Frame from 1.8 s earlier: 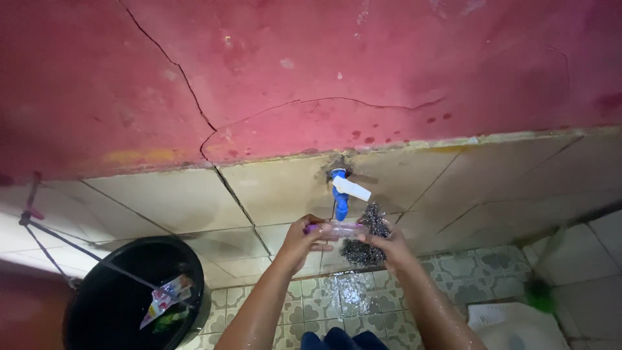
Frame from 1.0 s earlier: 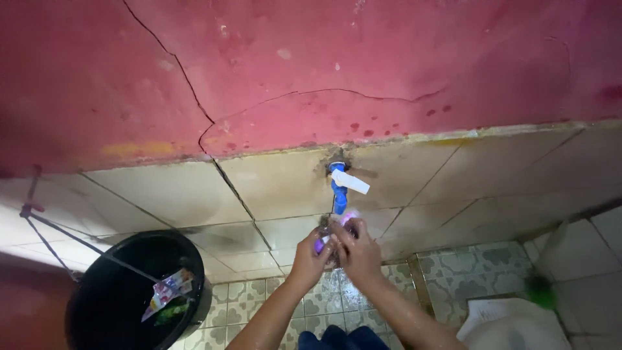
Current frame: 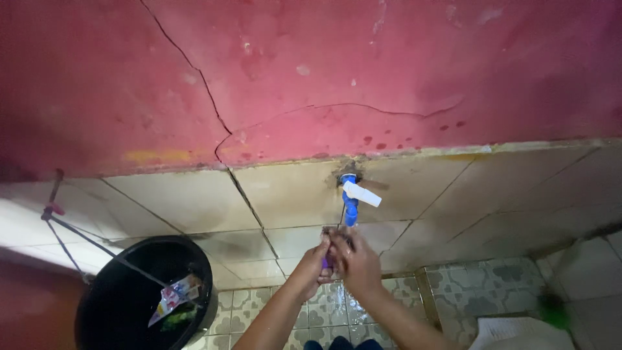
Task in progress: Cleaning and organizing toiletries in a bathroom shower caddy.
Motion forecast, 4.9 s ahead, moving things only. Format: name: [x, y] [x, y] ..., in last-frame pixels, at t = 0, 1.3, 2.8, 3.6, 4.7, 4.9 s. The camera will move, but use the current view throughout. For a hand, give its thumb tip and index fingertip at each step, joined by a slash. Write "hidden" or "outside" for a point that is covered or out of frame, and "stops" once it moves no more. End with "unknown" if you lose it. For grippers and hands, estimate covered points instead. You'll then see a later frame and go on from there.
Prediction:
small pink bottle with purple cap: [331, 255] [335, 252] [327, 248] [338, 241] [320, 235] [308, 231]
steel wool scourer: [341, 238] [348, 253] [353, 242] [352, 247] [380, 222] [377, 245]
white tap handle: [362, 194] [362, 194] [362, 194] [362, 194] [366, 199] [366, 211]
left hand: [324, 239]/[334, 255] [324, 239]/[339, 238] [314, 236]/[325, 242] [340, 249]/[336, 232] [320, 236]/[306, 224] [303, 229]/[295, 223]
right hand: [337, 251]/[333, 234] [354, 249]/[349, 231] [354, 223]/[357, 211] [354, 233]/[357, 223] [379, 196]/[383, 189] [370, 224]/[378, 224]

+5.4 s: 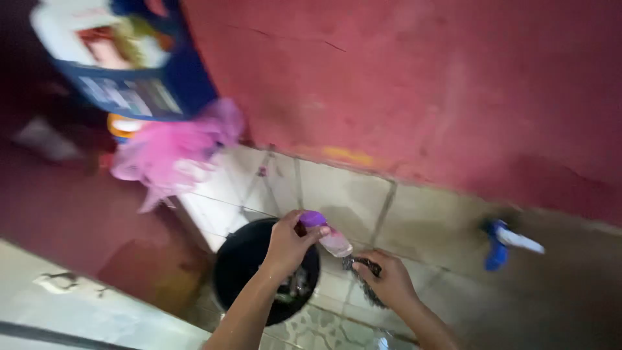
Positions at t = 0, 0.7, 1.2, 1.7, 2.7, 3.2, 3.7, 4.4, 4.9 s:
small pink bottle with purple cap: [328, 234] outside [30, 36] [31, 31] [38, 50] [47, 46] [62, 45] [42, 35] [49, 34]
steel wool scourer: [365, 277] [242, 255] [240, 251] [240, 255] [229, 236] [112, 61] [86, 6] [94, 12] [85, 4]
white Harva bottle with red cap: [83, 34] [83, 34] [83, 34] [83, 34] [83, 34] [83, 34] [87, 22] [72, 23] [55, 23]
left hand: [326, 229]/[316, 222] outside [18, 20]/outside [16, 13]/outside [55, 27]/[14, 11] [66, 49]/[21, 28] [81, 57]/[44, 34] [36, 26]/outside [35, 19]/outside
right hand: [355, 266]/[356, 256] [237, 254]/[240, 242] [231, 246]/[236, 235] [230, 249]/[234, 238] [220, 227]/[226, 217] [70, 32]/outside outside outside outside

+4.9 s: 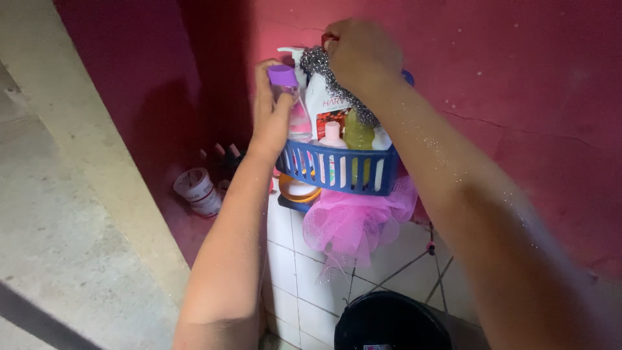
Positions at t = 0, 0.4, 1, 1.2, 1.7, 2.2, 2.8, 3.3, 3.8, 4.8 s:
small pink bottle with purple cap: [293, 105] [289, 110] [287, 118] [297, 106] [307, 143] [312, 147] stops
steel wool scourer: [336, 86] [335, 80] [339, 79] [337, 85] [349, 93] [389, 170] [448, 283] outside outside outside
white Harva bottle with red cap: [327, 101] [330, 101] [330, 98] [333, 101] [334, 106] [361, 113] stops
left hand: [291, 93]/[280, 65] [288, 110]/[273, 76] [291, 112]/[271, 85] [309, 103]/[288, 62] [304, 121]/[304, 104] [299, 151]/[305, 134] [360, 313]/[366, 301] outside outside outside
right hand: [331, 44]/[331, 34] [333, 40]/[331, 33] [337, 32]/[335, 23] [335, 42]/[338, 23] [335, 51]/[339, 38] unknown

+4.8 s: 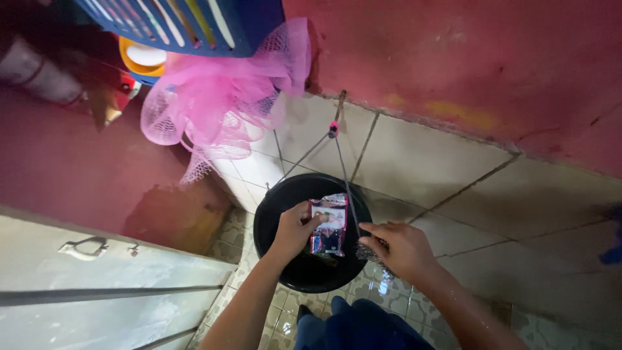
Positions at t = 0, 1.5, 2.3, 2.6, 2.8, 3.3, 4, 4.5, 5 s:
steel wool scourer: [373, 253] [346, 169] outside outside outside [367, 73] [391, 238] [416, 249] [350, 240]
red, yellow and green detergent sachet: [328, 225] [279, 153] outside outside outside stops
left hand: [324, 218]/[321, 211] [280, 164]/[279, 154] [234, 126]/[234, 98] [241, 136]/[248, 116] [246, 140]/[253, 120] [276, 171]/[282, 160] [316, 251]/[316, 247] [315, 247]/[315, 242] [310, 226]/[312, 219]
right hand: [364, 240]/[360, 222] [312, 147]/[315, 139] outside outside outside [358, 35]/[366, 26] [388, 227]/[389, 208] [412, 238]/[415, 220] [347, 233]/[347, 212]

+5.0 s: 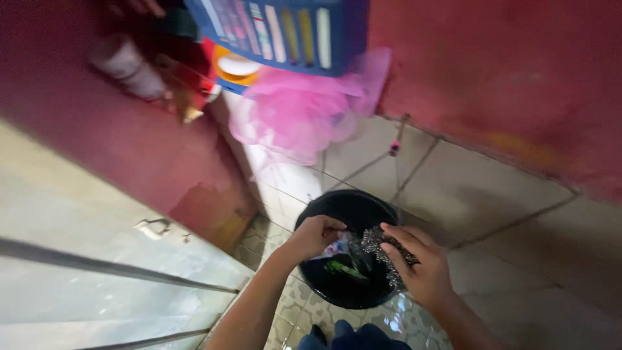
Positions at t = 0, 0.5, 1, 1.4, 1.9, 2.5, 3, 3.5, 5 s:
steel wool scourer: [386, 253] [321, 244] [309, 245] [269, 233] [219, 158] [226, 148] [227, 143] [234, 148] [325, 287]
red toothpaste tube and beige tube: [188, 89] [188, 89] [188, 89] [188, 89] [188, 89] [196, 97] [196, 96] [203, 97] [288, 250]
left hand: [339, 236]/[342, 229] [265, 207]/[267, 198] [223, 187]/[220, 173] [198, 179]/[194, 162] [174, 155]/[173, 139] [202, 131]/[202, 118] [204, 112]/[210, 118] [213, 104]/[209, 111] [293, 251]/[302, 246]
right hand: [384, 246]/[386, 225] [318, 238]/[314, 218] [303, 239]/[300, 221] [258, 219]/[257, 193] [191, 135]/[230, 89] [207, 127]/[218, 102] [204, 127]/[212, 93] [212, 133]/[216, 105] [306, 284]/[292, 250]

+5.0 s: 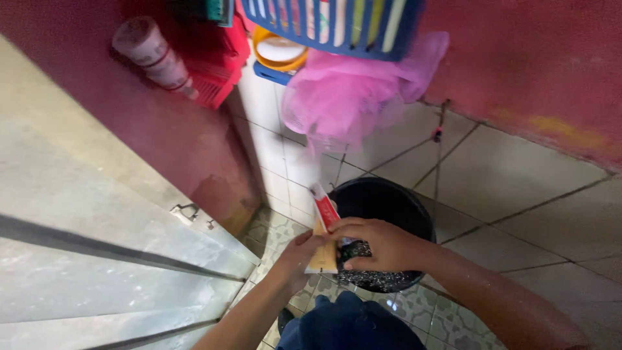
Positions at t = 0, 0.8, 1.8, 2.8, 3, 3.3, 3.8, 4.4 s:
steel wool scourer: [367, 272] [377, 258] [209, 159] [200, 154] [200, 159] [215, 180] [241, 199] [242, 208]
red toothpaste tube and beige tube: [324, 236] [358, 238] hidden hidden hidden hidden [349, 243] [349, 243]
stack of white jars with pink labels: [151, 54] [151, 54] [151, 54] [163, 60] [161, 51] [213, 114] [355, 209] [351, 216]
left hand: [323, 238]/[330, 233] [326, 224]/[331, 221] [205, 157]/[213, 150] [191, 152]/[199, 145] [192, 158]/[203, 153] [210, 182]/[218, 170] [234, 200]/[243, 191] [236, 209]/[242, 204]
right hand: [348, 270]/[330, 236] [361, 247]/[358, 232] [192, 129]/[199, 116] [175, 90]/[192, 61] [167, 88]/[187, 49] [219, 150]/[230, 115] [344, 230]/[360, 203] [355, 226]/[375, 199]

